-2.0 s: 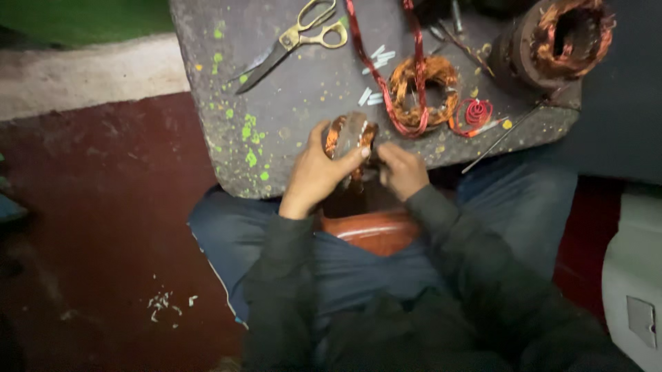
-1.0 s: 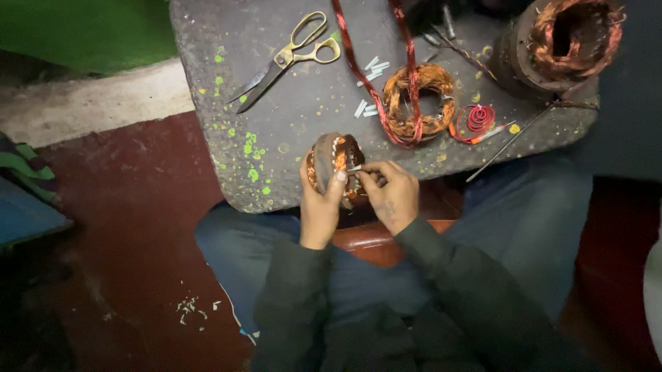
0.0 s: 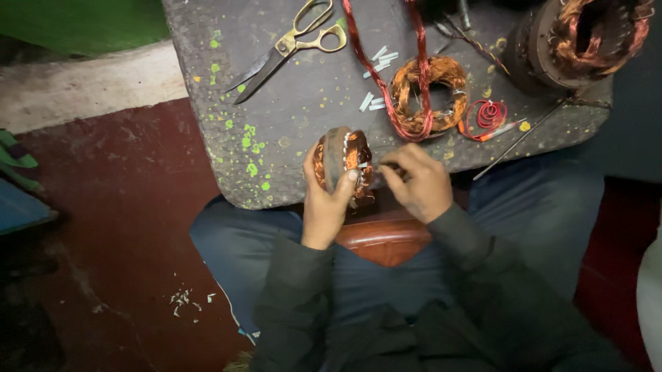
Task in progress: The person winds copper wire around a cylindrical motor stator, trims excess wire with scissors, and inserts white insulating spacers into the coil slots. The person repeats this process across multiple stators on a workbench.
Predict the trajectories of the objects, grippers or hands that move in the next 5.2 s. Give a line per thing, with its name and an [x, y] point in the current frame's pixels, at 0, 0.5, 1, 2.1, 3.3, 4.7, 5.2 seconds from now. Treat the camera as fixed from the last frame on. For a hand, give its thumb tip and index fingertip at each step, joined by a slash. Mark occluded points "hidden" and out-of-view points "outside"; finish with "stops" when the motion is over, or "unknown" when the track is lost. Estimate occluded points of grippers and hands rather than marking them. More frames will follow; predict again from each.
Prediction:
small copper-wound stator: [342, 163] [343, 163] [341, 162] [334, 162] [303, 161] [310, 167] [310, 167]
white insulating spacer: [364, 165] [363, 166] [363, 166] [404, 189] [361, 171] stops
white insulating spacer: [366, 101] [366, 101] [366, 101] [366, 101] [366, 101] [431, 179] [385, 200]
left hand: [353, 173]/[320, 143] [356, 175]/[320, 144] [351, 172]/[320, 142] [325, 158]/[301, 137] [305, 160]/[267, 131] [323, 178]/[266, 157] [372, 205]/[366, 192]
right hand: [383, 167]/[383, 159] [369, 171]/[373, 167] [370, 172]/[374, 169] [412, 191]/[417, 177] [378, 162]/[374, 152] [446, 177]/[441, 164] [396, 205]/[395, 177]

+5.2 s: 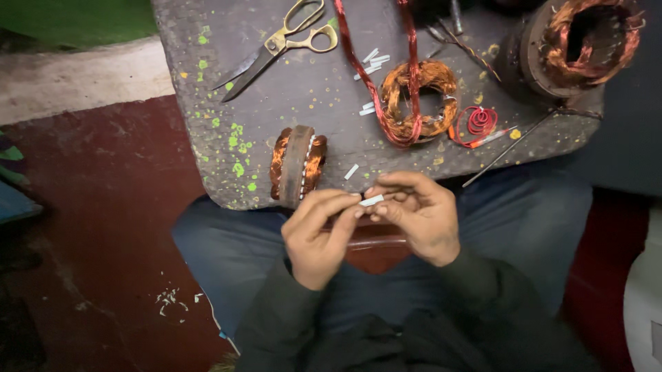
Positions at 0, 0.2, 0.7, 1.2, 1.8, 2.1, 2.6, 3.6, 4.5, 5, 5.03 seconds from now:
small copper-wound stator: [298, 164] [298, 164] [298, 164] [298, 164] [298, 164] [298, 164] [298, 164] [298, 164] [294, 160] [274, 158] [273, 157]
white insulating spacer: [371, 200] [368, 209] [373, 217] [376, 225] [371, 244] [373, 240] [372, 227] [369, 237] [347, 194] [299, 160] [298, 160]
left hand: [357, 206]/[351, 192] [350, 205]/[350, 199] [361, 206]/[367, 216] [374, 235]/[372, 215] [364, 242]/[366, 237] [359, 236]/[362, 232] [362, 228]/[364, 217] [360, 233]/[357, 230] [305, 158]/[265, 123] [268, 155]/[251, 125] [268, 155]/[251, 125]
right hand: [383, 206]/[382, 178] [380, 212]/[384, 179] [385, 215]/[377, 188] [394, 223]/[388, 220] [381, 247]/[385, 243] [379, 251]/[382, 227] [382, 235]/[380, 223] [376, 241]/[373, 234] [352, 201]/[351, 190] [307, 165]/[307, 158] [307, 165]/[307, 157]

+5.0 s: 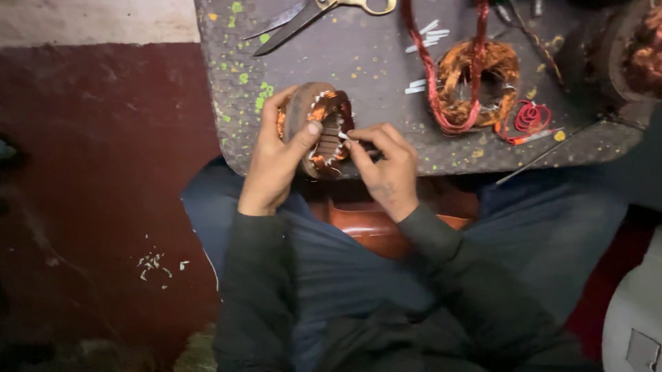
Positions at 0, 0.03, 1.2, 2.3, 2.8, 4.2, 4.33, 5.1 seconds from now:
small copper-wound stator: [317, 129] [316, 129] [319, 132] [312, 133] [311, 141] [313, 141] [314, 143] [313, 137]
white insulating spacer: [343, 135] [342, 136] hidden [342, 142] [342, 155] hidden hidden hidden
left hand: [317, 125]/[298, 89] [317, 125]/[298, 89] [332, 137]/[302, 92] [316, 139]/[298, 93] [311, 162]/[298, 110] [314, 162]/[297, 112] [315, 161]/[298, 111] [314, 152]/[293, 103]
right hand: [352, 142]/[353, 135] [351, 142]/[352, 134] [346, 142]/[349, 135] [358, 149]/[362, 136] [357, 161]/[356, 147] [338, 153]/[355, 152] [343, 153]/[356, 147] [344, 138]/[347, 125]

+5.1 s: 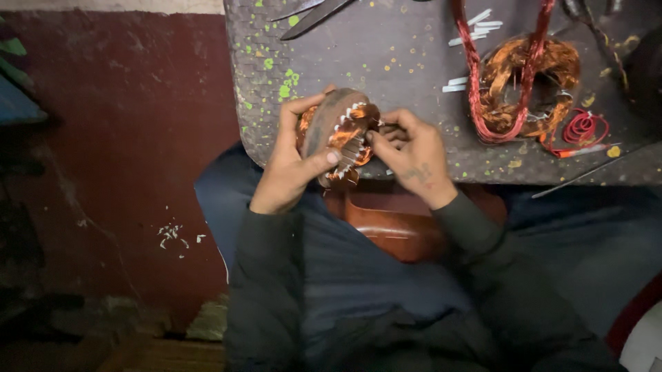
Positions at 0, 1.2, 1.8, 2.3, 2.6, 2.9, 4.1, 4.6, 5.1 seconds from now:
small copper-wound stator: [338, 134] [340, 136] [377, 134] [391, 124] [389, 127] [389, 127] [377, 127] [383, 128] [378, 125]
left hand: [339, 153]/[321, 96] [346, 171]/[327, 105] [346, 149]/[326, 104] [360, 150]/[344, 113] [361, 150]/[346, 115] [355, 144]/[346, 120] [354, 131]/[344, 101] [353, 128]/[346, 102] [347, 141]/[340, 107]
right hand: [371, 136]/[375, 121] [364, 145]/[385, 141] [416, 139]/[396, 131] [442, 110]/[411, 98] [442, 112]/[411, 110] [440, 105]/[417, 122] [411, 108]/[400, 119] [418, 112]/[407, 127] [424, 103]/[403, 121]

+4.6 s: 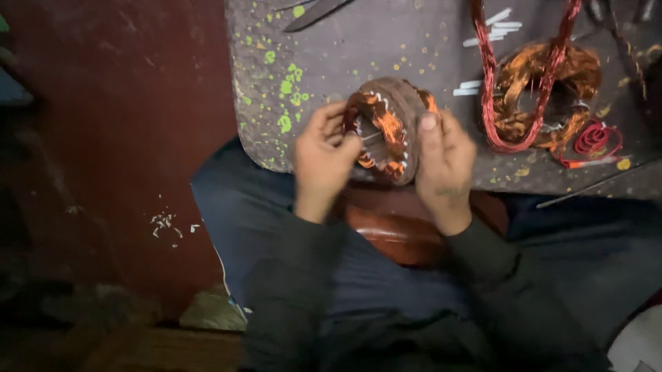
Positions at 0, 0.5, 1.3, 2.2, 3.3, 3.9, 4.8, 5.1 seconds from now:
small copper-wound stator: [389, 130] [384, 127] [409, 109] [402, 133] [392, 129] [378, 123] [393, 137] [402, 146]
left hand: [357, 129]/[350, 100] [351, 143]/[344, 105] [369, 116]/[354, 85] [327, 142]/[374, 84] [334, 115]/[378, 80] [309, 117]/[366, 78] [372, 129]/[375, 114] [396, 132]/[390, 135]
right hand: [429, 117]/[415, 130] [436, 107]/[411, 124] [455, 92]/[443, 107] [355, 193]/[387, 146] [407, 93]/[420, 74] [458, 178]/[468, 147] [388, 214]/[414, 157] [398, 218]/[421, 162]

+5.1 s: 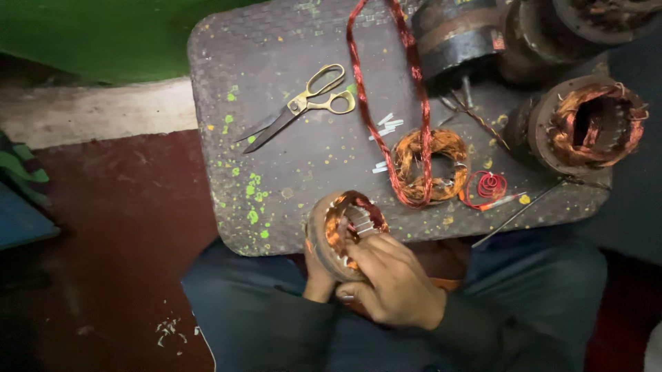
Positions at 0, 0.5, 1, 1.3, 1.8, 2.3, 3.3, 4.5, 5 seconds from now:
small copper-wound stator: [346, 234] [344, 232] [331, 229] [334, 222] [337, 221] [331, 229] stops
left hand: [346, 221]/[344, 223] [273, 228]/[323, 201] [265, 210]/[292, 183] [322, 217]/[321, 205] [155, 217]/[165, 210] [179, 248]/[168, 249] [310, 186]/[312, 172] outside [199, 333]/[176, 336]
right hand: [341, 292]/[349, 247] [341, 290]/[334, 245] [340, 272]/[327, 244] [339, 266]/[326, 240] [344, 261]/[332, 237] [348, 187]/[350, 178] [345, 218]/[341, 199] [408, 172]/[397, 157] [458, 200]/[467, 178]

